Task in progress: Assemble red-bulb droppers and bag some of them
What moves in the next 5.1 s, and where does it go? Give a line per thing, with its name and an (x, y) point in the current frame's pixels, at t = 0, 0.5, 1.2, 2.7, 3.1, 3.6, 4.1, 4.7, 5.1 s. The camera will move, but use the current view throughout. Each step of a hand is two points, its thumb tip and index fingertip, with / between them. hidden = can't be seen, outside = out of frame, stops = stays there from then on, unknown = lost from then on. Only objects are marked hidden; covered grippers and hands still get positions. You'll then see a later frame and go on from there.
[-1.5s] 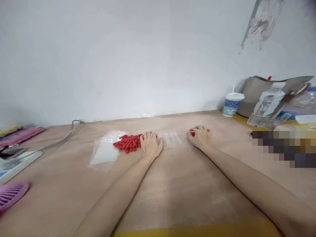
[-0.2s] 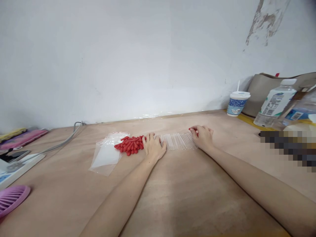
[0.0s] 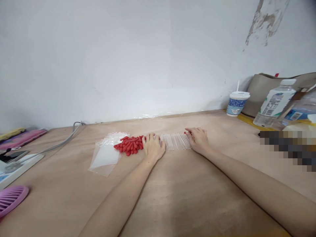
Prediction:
red rubber bulb: (188, 133) (182, 137) (177, 145) (176, 152) (178, 150) (178, 153) (178, 146) (176, 151) (176, 153)
clear glass dropper tube: hidden (162, 139) (164, 148) (167, 153) (167, 152) (167, 154) (168, 151) (167, 153) (167, 154)
left hand: (162, 141)/(160, 140) (160, 140)/(159, 141) (158, 150)/(160, 149) (156, 154)/(169, 150) (161, 153)/(164, 153) (164, 154)/(166, 153) (163, 153)/(166, 152) (163, 154)/(165, 157) (163, 155)/(165, 158)
right hand: (188, 132)/(185, 130) (184, 137)/(180, 136) (177, 147)/(172, 146) (176, 153)/(172, 153) (177, 152)/(175, 152) (176, 154)/(174, 154) (176, 149)/(175, 148) (178, 153)/(178, 153) (178, 153)/(179, 155)

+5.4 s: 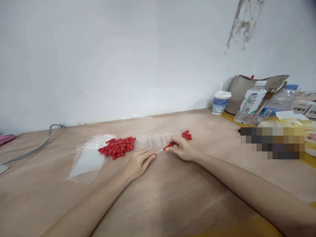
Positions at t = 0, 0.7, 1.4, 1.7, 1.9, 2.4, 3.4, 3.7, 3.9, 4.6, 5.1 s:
red rubber bulb: (168, 146) (186, 132) (190, 130) (189, 131) stops
clear glass dropper tube: (159, 151) (190, 140) (194, 137) stops
red rubber bulb: hidden hidden hidden hidden hidden (191, 131) (192, 121) (174, 130) (165, 151) (165, 155) (166, 159)
clear glass dropper tube: hidden hidden hidden hidden hidden hidden (150, 139) (150, 143) (150, 153) (156, 158) (158, 160)
left hand: (154, 157)/(157, 155) (155, 157)/(158, 157) (154, 158)/(158, 158) (154, 158)/(158, 157) (154, 158)/(158, 158) (153, 157)/(155, 157) (151, 136)/(147, 138) (147, 143)/(148, 147) (146, 155)/(148, 155) (152, 161)/(159, 156) (154, 163)/(161, 159)
right hand: (166, 150)/(167, 149) (180, 125)/(181, 126) (187, 125)/(187, 126) (187, 130)/(187, 130) (186, 132)/(188, 132) (187, 128)/(190, 131) (191, 119)/(193, 122) (175, 131)/(171, 130) (164, 153)/(163, 151) (163, 158)/(158, 158) (165, 162)/(161, 162)

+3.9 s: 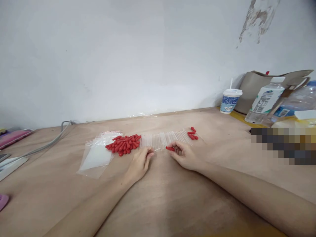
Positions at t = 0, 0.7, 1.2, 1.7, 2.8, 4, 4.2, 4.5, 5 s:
red rubber bulb: (170, 149) (170, 153) (171, 157) (173, 153) (171, 156) (196, 127) (195, 128) hidden hidden
clear glass dropper tube: (155, 151) (161, 155) (163, 158) (163, 156) (162, 157) (202, 135) (202, 137) hidden hidden
left hand: (151, 153)/(153, 153) (157, 158)/(164, 154) (159, 161)/(166, 157) (159, 159)/(162, 155) (160, 158)/(162, 159) (159, 159)/(161, 149) (159, 158)/(161, 150) stops
right hand: (169, 152)/(168, 149) (168, 157)/(163, 156) (170, 160)/(166, 160) (171, 156)/(167, 154) (169, 159)/(167, 159) (192, 129)/(196, 129) (191, 129)/(196, 131) (192, 128)/(195, 130) (191, 128)/(194, 129)

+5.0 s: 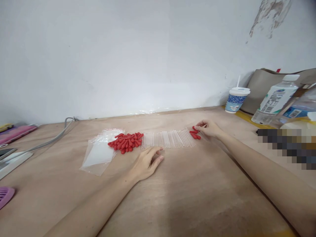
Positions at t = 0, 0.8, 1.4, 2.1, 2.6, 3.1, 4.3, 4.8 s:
red rubber bulb: (196, 131) (197, 129) (194, 121) (191, 122) (175, 144) (174, 148) (173, 155) (175, 150)
clear glass dropper tube: hidden hidden (162, 139) (165, 139) (161, 147) (163, 151) stops
left hand: (161, 157)/(163, 150) (167, 136)/(160, 137) (164, 133)/(158, 135) (165, 133)/(162, 136) (156, 151)/(159, 151) (159, 153)/(163, 153) (159, 157)/(166, 156) (159, 156)/(163, 152)
right hand: (194, 128)/(197, 128) (193, 127)/(197, 131) (194, 122)/(196, 125) (191, 122)/(191, 120) (176, 146)/(173, 145) (175, 151)/(170, 150) (173, 157)/(169, 156) (174, 152)/(172, 152)

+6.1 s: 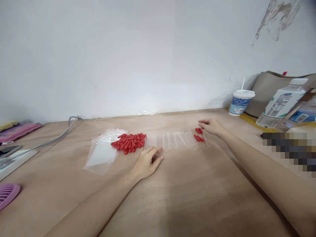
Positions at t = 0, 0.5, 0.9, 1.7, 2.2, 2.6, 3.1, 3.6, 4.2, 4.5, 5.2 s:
red rubber bulb: (201, 140) (201, 140) (201, 140) (202, 137) (186, 137) (181, 154) (183, 149) (178, 151) (179, 154) (179, 157) (179, 154)
clear glass dropper tube: hidden hidden hidden hidden hidden (165, 138) (166, 137) (166, 150) (168, 155) stops
left hand: (162, 158)/(164, 150) (162, 157)/(164, 152) (162, 157)/(164, 153) (162, 157)/(164, 154) (161, 144)/(160, 146) (165, 137)/(159, 137) (165, 136)/(164, 137) (162, 153)/(164, 153) (164, 156)/(167, 158) stops
right hand: (200, 124)/(198, 123) (199, 127)/(198, 125) (197, 134)/(201, 137) (197, 136)/(203, 142) (187, 137)/(189, 140) (180, 155)/(180, 155) (182, 150)/(180, 150) (177, 153)/(173, 152) (177, 154)/(174, 155) (178, 157)/(173, 157) (177, 154)/(173, 154)

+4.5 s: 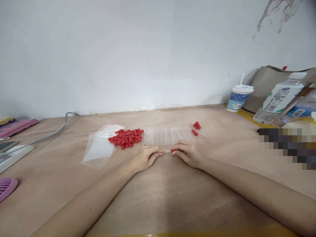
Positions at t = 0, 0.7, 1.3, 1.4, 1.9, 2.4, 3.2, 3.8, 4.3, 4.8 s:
red rubber bulb: (174, 151) (174, 148) (175, 145) (174, 149) (173, 148) (174, 149) (173, 149) (179, 132) (196, 121) (199, 125)
clear glass dropper tube: (165, 151) (165, 150) (164, 148) (164, 150) (165, 149) (164, 150) (164, 150) (169, 141) (200, 133) (204, 135)
left hand: (161, 153)/(164, 155) (162, 153)/(164, 153) (162, 149)/(163, 150) (162, 151)/(164, 151) (164, 151)/(167, 151) (165, 151)/(167, 151) (163, 151)/(165, 152) (166, 155)/(166, 144) (164, 151)/(167, 147) (165, 151)/(167, 149)
right hand: (175, 152)/(170, 152) (173, 149)/(170, 148) (174, 148)/(171, 148) (172, 150)/(170, 150) (170, 151)/(170, 151) (170, 153)/(169, 151) (173, 151)/(172, 151) (178, 128)/(178, 122) (191, 121)/(192, 122) (194, 127)/(200, 130)

